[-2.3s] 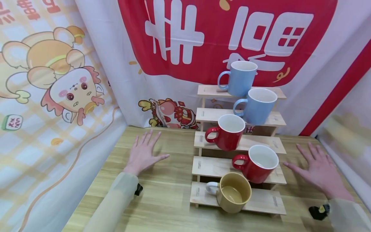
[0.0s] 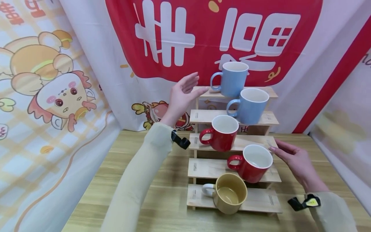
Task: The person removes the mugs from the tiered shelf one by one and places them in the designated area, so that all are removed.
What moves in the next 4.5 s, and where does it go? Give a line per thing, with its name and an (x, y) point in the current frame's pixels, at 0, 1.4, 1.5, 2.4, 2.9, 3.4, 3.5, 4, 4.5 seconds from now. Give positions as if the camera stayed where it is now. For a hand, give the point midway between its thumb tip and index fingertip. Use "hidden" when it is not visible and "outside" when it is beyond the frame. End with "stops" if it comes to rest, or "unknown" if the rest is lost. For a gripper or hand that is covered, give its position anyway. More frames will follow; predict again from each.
light blue mug: (234, 79) (233, 80) (233, 80) (211, 71) (186, 79) (166, 85) (164, 87) (154, 95) (150, 105)
left hand: (198, 81) (217, 73) (217, 74) (193, 69) (169, 79) (150, 88) (148, 89) (139, 97) (134, 108)

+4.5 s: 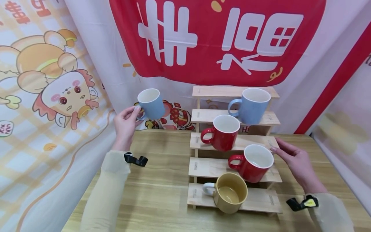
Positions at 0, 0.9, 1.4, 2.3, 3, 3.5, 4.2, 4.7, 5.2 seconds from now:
light blue mug: (152, 104) (142, 117) (137, 125) (133, 135) (133, 137) stops
left hand: (137, 106) (129, 122) (125, 130) (123, 138) (123, 142) (124, 143) (123, 126) (148, 112) (180, 105)

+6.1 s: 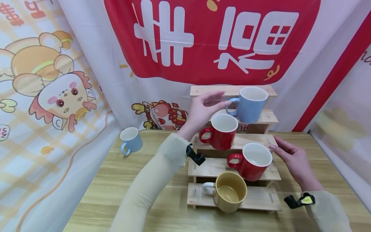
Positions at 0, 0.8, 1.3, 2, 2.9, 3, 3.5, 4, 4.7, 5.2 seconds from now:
light blue mug: (251, 105) (251, 105) (251, 104) (245, 105) (241, 105) (241, 105) (239, 104) (233, 94) (202, 86) (176, 96)
left hand: (222, 97) (229, 98) (231, 100) (225, 100) (224, 100) (224, 99) (223, 98) (214, 90) (183, 86) (158, 97)

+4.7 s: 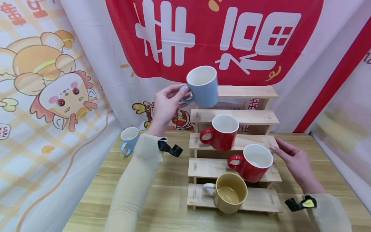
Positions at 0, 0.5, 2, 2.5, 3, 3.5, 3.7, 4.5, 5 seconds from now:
light blue mug: (203, 86) (178, 97) (157, 133) (152, 139) (150, 140) (149, 140) stops
left hand: (184, 86) (159, 97) (145, 135) (142, 142) (140, 143) (140, 143) (139, 144) (139, 145) (136, 142)

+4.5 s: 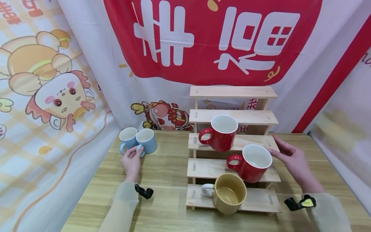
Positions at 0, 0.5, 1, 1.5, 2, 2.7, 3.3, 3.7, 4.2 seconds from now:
left hand: (138, 146) (134, 143) (140, 135) (157, 131) (182, 130) (204, 133) (206, 131) stops

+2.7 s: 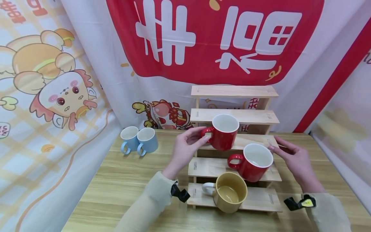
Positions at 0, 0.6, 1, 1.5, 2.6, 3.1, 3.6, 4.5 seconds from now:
red mug: (224, 132) (225, 132) (224, 132) (225, 132) (208, 133) (191, 130) (173, 128) (165, 130)
left hand: (205, 132) (207, 130) (207, 129) (206, 129) (188, 133) (172, 131) (155, 131) (149, 133)

